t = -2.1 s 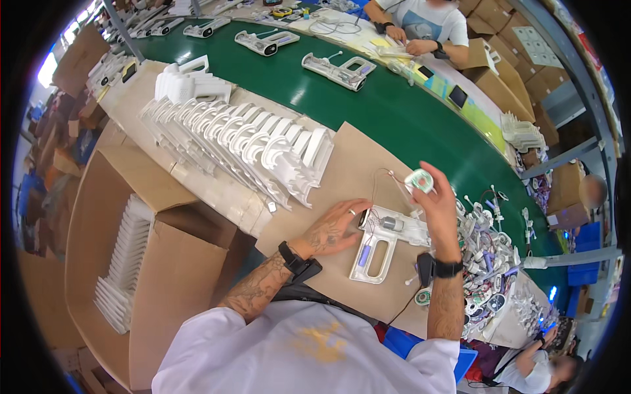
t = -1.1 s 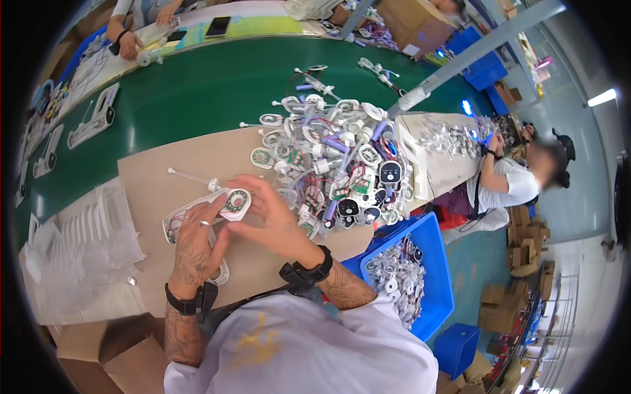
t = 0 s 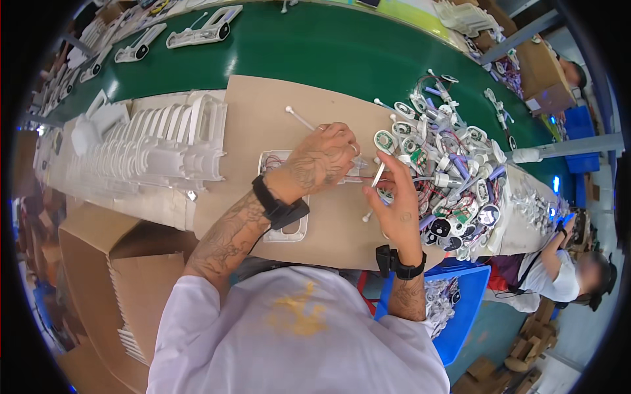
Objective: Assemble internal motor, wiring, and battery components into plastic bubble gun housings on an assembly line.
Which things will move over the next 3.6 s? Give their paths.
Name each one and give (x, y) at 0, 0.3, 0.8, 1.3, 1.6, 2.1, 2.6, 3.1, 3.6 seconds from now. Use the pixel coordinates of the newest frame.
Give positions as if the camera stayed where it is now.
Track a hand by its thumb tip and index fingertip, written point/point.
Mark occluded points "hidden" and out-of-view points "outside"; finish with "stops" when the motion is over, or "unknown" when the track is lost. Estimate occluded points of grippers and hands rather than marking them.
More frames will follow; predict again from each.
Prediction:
wired motor, battery and end-cap assembly: (340, 172) (344, 171) (343, 167) (342, 166) (342, 166) (331, 166) (323, 161) (330, 167) (332, 167)
left hand: (344, 165)/(351, 156) (349, 166)/(353, 155) (351, 168)/(353, 155) (352, 166)/(350, 155) (350, 166)/(350, 153) (331, 151)/(333, 143) (323, 150)/(318, 144) (335, 156)/(334, 153) (326, 180)/(324, 173)
right hand: (367, 192)/(379, 154) (369, 187)/(383, 153) (366, 185)/(369, 152) (367, 181)/(368, 148) (367, 181)/(366, 149) (370, 178)/(365, 149) (365, 166)/(363, 135) (352, 168)/(349, 153) (356, 172)/(351, 158)

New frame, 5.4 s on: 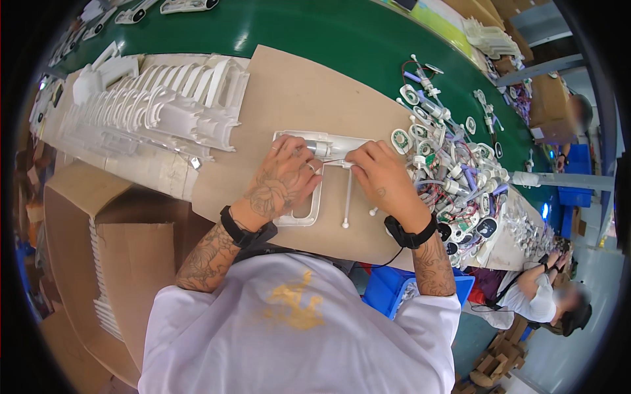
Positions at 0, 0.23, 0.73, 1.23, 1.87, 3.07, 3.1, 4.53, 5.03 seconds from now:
white bubble gun housing half: (314, 163) (311, 162) (309, 160) (307, 162) (309, 161) (314, 156) (312, 152) (297, 2) (297, 2)
wired motor, battery and end-cap assembly: (321, 150) (320, 148) (315, 147) (315, 148) (316, 148) (302, 148) (301, 146) (302, 6) (302, 6)
left hand: (315, 179)/(318, 167) (315, 183)/(313, 164) (317, 184)/(311, 161) (291, 153)/(287, 141) (286, 146)/(288, 139) (272, 152)/(270, 148) (275, 151)/(272, 146) (376, 46)/(372, 42) (217, 138)/(221, 118)
right hand: (358, 171)/(353, 164) (354, 173)/(342, 163) (339, 177)/(338, 162) (337, 179)/(338, 165) (339, 177)/(338, 163) (360, 197)/(362, 176) (362, 201)/(364, 182) (331, 218)/(328, 212) (329, 214)/(326, 207)

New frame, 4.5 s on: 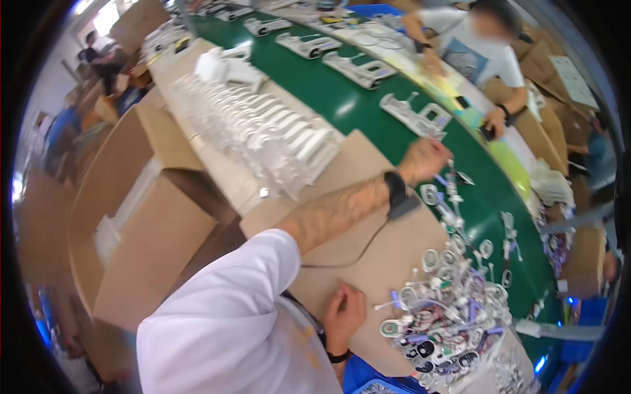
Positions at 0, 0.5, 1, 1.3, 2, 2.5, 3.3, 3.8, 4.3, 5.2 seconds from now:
white bubble gun housing half: (311, 172) (297, 166) (337, 224) (342, 243) (336, 245) (334, 244) (335, 244) (325, 248) stops
wired motor, battery and end-cap assembly: (449, 217) (449, 217) (449, 217) (449, 217) (449, 217) (449, 217) (434, 166) (459, 113) (430, 132) (289, 192)
wired motor, battery and end-cap assembly: (451, 183) (451, 183) (451, 183) (428, 157) (425, 156) (424, 138) (438, 71) hidden hidden hidden
left hand: (434, 155)/(432, 150) (274, 182)/(284, 168) (334, 273)/(329, 244) (319, 300)/(328, 277) (314, 297)/(321, 276) (313, 298)/(317, 280) (310, 298)/(319, 280) (353, 218)/(361, 185) (389, 126)/(387, 106) (366, 47)/(367, 39)
right hand: (335, 292)/(335, 285) (335, 287)/(335, 280) (361, 231)/(368, 218) (422, 177)/(420, 172) (434, 160)/(433, 158) (389, 149)/(385, 141) (449, 183)/(459, 176) (496, 122)/(501, 116) (499, 153)/(500, 148) (396, 161)/(383, 159)

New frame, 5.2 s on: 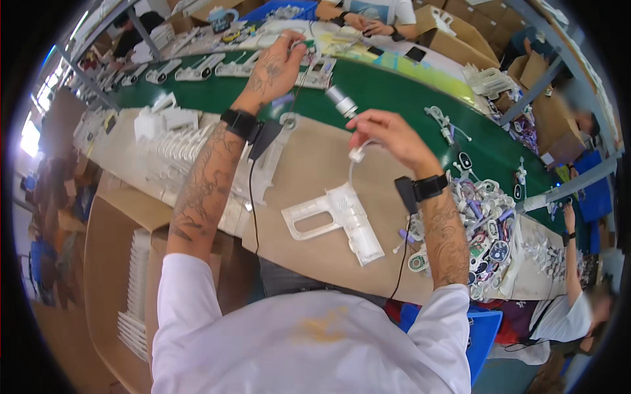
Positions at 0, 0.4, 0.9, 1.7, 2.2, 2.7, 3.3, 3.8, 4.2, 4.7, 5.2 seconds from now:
white bubble gun housing half: (338, 217) (338, 217) (346, 201) (348, 201) (352, 192) stops
wired motor, battery and end-cap assembly: (340, 101) (359, 161) (327, 176) (344, 185) (352, 183) (353, 182) (357, 180) (362, 179) stops
left hand: (304, 46)/(302, 39) (323, 132)/(322, 124) (289, 170)/(285, 169) (312, 185)/(303, 192) (317, 172)/(308, 182) (307, 190)/(317, 171) (312, 190)/(316, 164) (317, 194)/(318, 168) (314, 184)/(315, 164) (316, 194)/(319, 168) (315, 188)/(322, 162)
right hand: (362, 125)/(351, 128) (375, 182)/(383, 171) (353, 179)/(349, 172) (367, 189)/(366, 181) (292, 216)/(290, 204) (294, 218)/(296, 205) (317, 221)/(308, 202) (345, 211)/(343, 194) (347, 219)/(345, 201) (354, 216)/(356, 199) (347, 214)/(352, 201)

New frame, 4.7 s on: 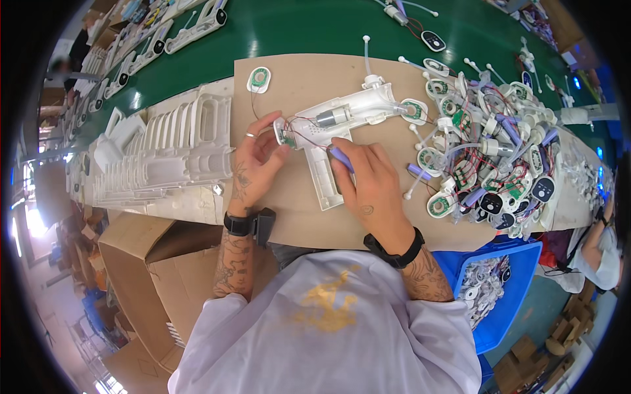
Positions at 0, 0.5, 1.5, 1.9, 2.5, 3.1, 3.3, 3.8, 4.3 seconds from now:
left hand: (286, 148)/(279, 114) (283, 140)/(280, 106) (291, 142)/(288, 106) (297, 143)/(293, 105) (312, 158)/(293, 106) (324, 167)/(292, 105) (324, 168)/(292, 105) unknown
right hand: (339, 166)/(334, 143) (329, 165)/(330, 146) (320, 165)/(326, 135) (323, 187)/(323, 150) (330, 187)/(320, 165) (332, 155)/(320, 144) (334, 156)/(319, 147) (328, 145)/(320, 134) (329, 140)/(320, 133)

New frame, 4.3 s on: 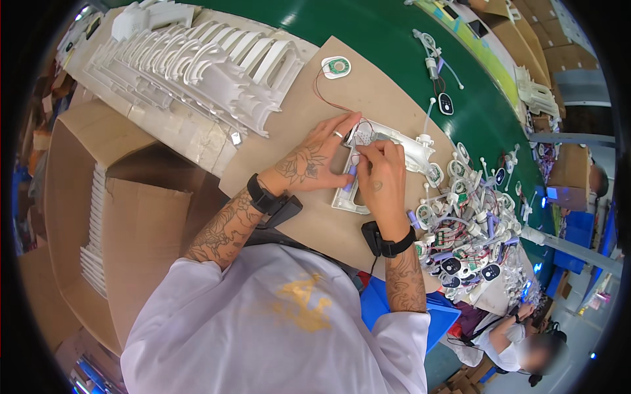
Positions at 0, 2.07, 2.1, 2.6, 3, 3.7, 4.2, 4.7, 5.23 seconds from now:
white bubble gun housing half: hidden (365, 161) (363, 162) (348, 168) (348, 167) (343, 169) stops
wired motor, battery and end-cap assembly: (381, 140) (371, 147) (369, 147) (361, 156) (376, 170) (385, 172) (383, 165) stops
right hand: (363, 157)/(361, 148) (461, 136)/(464, 115) (460, 149)/(466, 127) (406, 197)/(428, 179) (404, 200)/(424, 181) (405, 201)/(428, 175) (404, 192)/(417, 164) (402, 184)/(414, 156) (401, 183)/(410, 156)

